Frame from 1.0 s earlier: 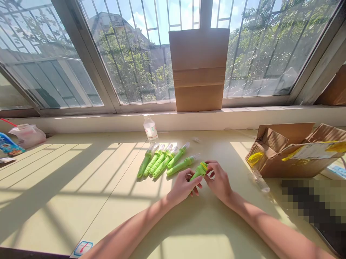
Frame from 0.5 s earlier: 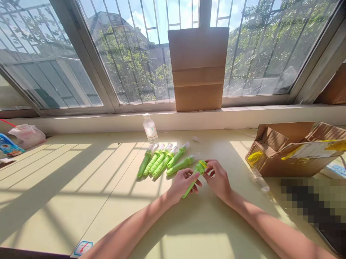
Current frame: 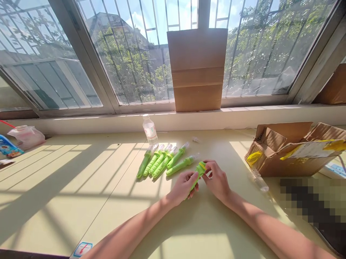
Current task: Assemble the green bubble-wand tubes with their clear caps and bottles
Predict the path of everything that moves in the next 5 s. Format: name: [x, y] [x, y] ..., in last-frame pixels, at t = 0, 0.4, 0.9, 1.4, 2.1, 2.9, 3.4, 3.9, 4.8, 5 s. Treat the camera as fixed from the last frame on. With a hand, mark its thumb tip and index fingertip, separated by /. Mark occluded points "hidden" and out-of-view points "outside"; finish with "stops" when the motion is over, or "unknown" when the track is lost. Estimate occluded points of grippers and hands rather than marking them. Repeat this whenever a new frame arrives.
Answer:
left hand: [200, 172]/[201, 182] [202, 174]/[201, 178] [202, 174]/[201, 180] [203, 175]/[200, 178] [200, 171]/[202, 180] [205, 178]/[201, 178] [203, 175]/[202, 181] [202, 173]/[199, 178] [196, 168]/[200, 182] [196, 168]/[201, 182]

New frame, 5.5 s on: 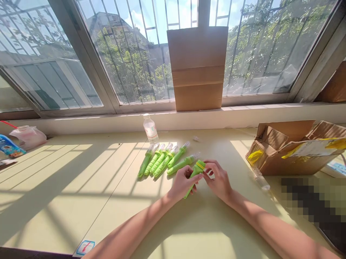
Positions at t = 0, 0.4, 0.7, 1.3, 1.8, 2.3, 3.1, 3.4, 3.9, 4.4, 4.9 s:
left hand: [204, 176]/[194, 178] [203, 175]/[195, 178] [201, 171]/[196, 178] [200, 170]/[200, 180] [204, 175]/[197, 176] [201, 171]/[201, 178] [203, 174]/[196, 178] [201, 171]/[198, 178] [201, 171]/[199, 177] [203, 174]/[198, 177] [198, 169]/[201, 179]

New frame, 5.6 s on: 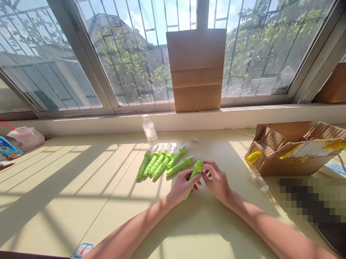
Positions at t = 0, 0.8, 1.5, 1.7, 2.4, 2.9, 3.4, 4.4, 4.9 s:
left hand: [201, 174]/[202, 179] [201, 172]/[199, 177] [204, 178]/[197, 176] [203, 177]/[196, 177] [201, 173]/[198, 175] [196, 168]/[200, 178] [191, 164]/[198, 175] stops
right hand: [204, 172]/[203, 170] [203, 171]/[203, 170] [203, 171]/[202, 170] [203, 171]/[202, 170] [202, 171]/[203, 170] [205, 170]/[204, 173] [203, 165]/[202, 171] [211, 157]/[207, 162] [210, 158]/[212, 166]

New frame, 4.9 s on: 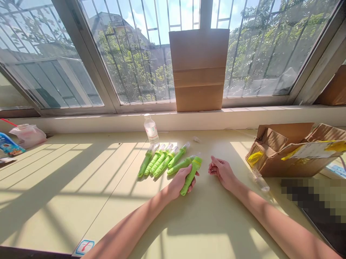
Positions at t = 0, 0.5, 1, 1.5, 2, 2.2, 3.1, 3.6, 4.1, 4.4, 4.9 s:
small clear plastic cap: [197, 140] [197, 140] [197, 140] [197, 140] [197, 140] [197, 140] [197, 140] [196, 140] [200, 142] [205, 155] [217, 163]
left hand: [192, 164]/[199, 176] [192, 164]/[199, 176] [193, 164]/[200, 176] [193, 164]/[199, 176] [192, 164]/[199, 176] [192, 164]/[199, 176] [192, 164]/[199, 177] [192, 164]/[198, 176] [193, 164]/[199, 177] [193, 165]/[199, 177] [199, 171]/[197, 182]
right hand: [211, 158]/[212, 167] [210, 162]/[210, 165] [208, 164]/[208, 167] [207, 165]/[207, 166] [210, 160]/[207, 166] [210, 160]/[207, 166] [206, 147]/[206, 150] [197, 142]/[196, 142] [201, 148]/[199, 145] [209, 164]/[204, 159] [225, 160]/[223, 160]

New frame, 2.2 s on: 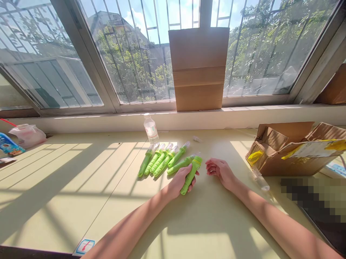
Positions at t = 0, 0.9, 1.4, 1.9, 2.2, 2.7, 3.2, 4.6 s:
small clear plastic cap: [197, 140] [197, 140] [196, 140] [200, 141] [205, 155] [218, 162] [212, 173] [211, 165]
left hand: [192, 163]/[199, 176] [192, 164]/[199, 176] [192, 164]/[198, 176] [193, 164]/[199, 176] [193, 164]/[199, 176] [199, 170]/[197, 181] [201, 181]/[200, 183] [199, 176]/[198, 174]
right hand: [210, 159]/[207, 165] [206, 147]/[206, 149] [197, 142]/[196, 142] [201, 147]/[199, 145] [209, 163]/[204, 158] [225, 159]/[223, 159] [214, 169]/[212, 171] [223, 169]/[221, 162]

